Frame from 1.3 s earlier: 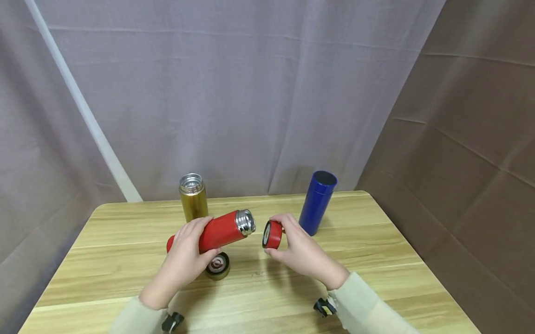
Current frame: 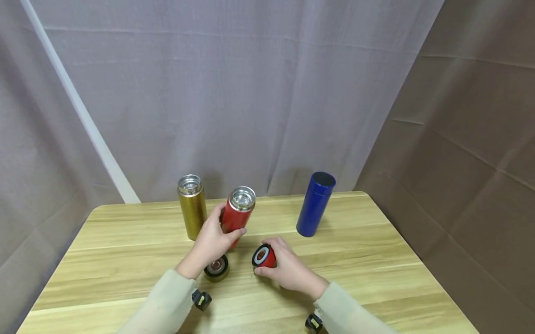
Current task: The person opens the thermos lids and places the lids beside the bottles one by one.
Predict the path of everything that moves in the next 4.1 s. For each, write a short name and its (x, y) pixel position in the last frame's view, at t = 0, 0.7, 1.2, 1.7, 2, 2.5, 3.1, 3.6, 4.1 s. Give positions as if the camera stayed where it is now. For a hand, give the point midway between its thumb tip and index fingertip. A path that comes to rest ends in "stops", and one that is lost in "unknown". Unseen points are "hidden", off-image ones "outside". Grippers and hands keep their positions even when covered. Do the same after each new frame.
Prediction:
red thermos bottle: (237, 216) (234, 212) (238, 207) (238, 207) stops
left hand: (247, 217) (247, 213) (249, 207) (250, 208) (250, 207) (251, 207) (251, 205) (244, 215) (261, 227)
right hand: (269, 253) (266, 256) (264, 256) (264, 258) (263, 257) (263, 258) (264, 258) (274, 239) (308, 210)

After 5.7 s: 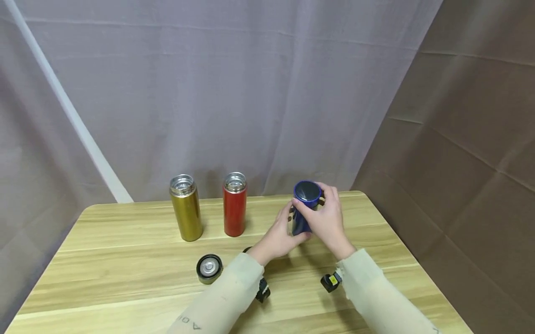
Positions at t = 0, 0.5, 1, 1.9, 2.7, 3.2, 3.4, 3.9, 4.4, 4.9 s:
blue thermos bottle: (302, 218) (284, 231) (259, 234) (259, 245) (234, 240) (234, 240) (232, 238) stops
blue thermos lid: (307, 194) (292, 196) (290, 208) (294, 223) (280, 226) (279, 226) (281, 227) (277, 231) (274, 231) (279, 233)
left hand: (312, 215) (300, 220) (279, 226) (278, 244) (266, 237) (263, 236) (262, 236) stops
right hand: (312, 192) (296, 194) (293, 202) (291, 219) (286, 218) (284, 223) (285, 225) (280, 230) (279, 225) (283, 230)

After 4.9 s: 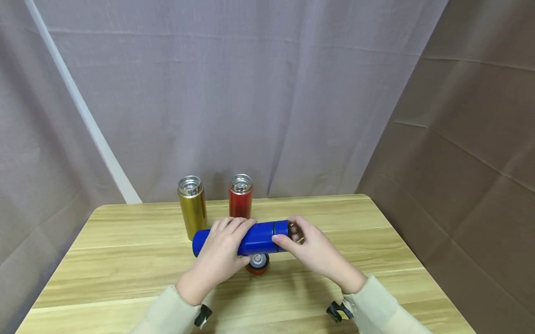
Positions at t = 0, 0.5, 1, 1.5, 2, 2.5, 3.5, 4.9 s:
blue thermos lid: (283, 234) (282, 234) (278, 231) (281, 234) (278, 233) (278, 233) (278, 234) (282, 247)
right hand: (288, 230) (284, 234) (283, 226) (287, 230) (284, 230) (285, 224) (284, 233) (283, 242)

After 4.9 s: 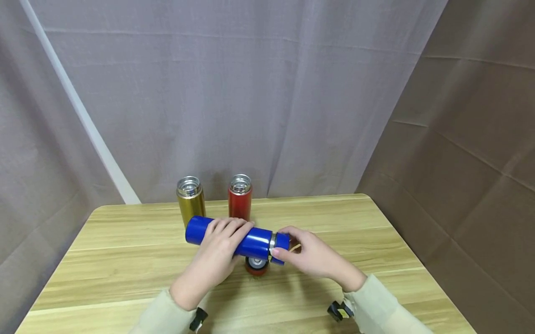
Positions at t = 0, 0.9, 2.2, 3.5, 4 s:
blue thermos bottle: (230, 238) (231, 236) (265, 217) (277, 208) (276, 205)
blue thermos lid: (282, 248) (288, 240) (294, 253) (286, 256) (285, 257)
left hand: (257, 238) (254, 233) (279, 215) (287, 205) (286, 202)
right hand: (283, 242) (289, 239) (299, 251) (292, 257) (292, 256)

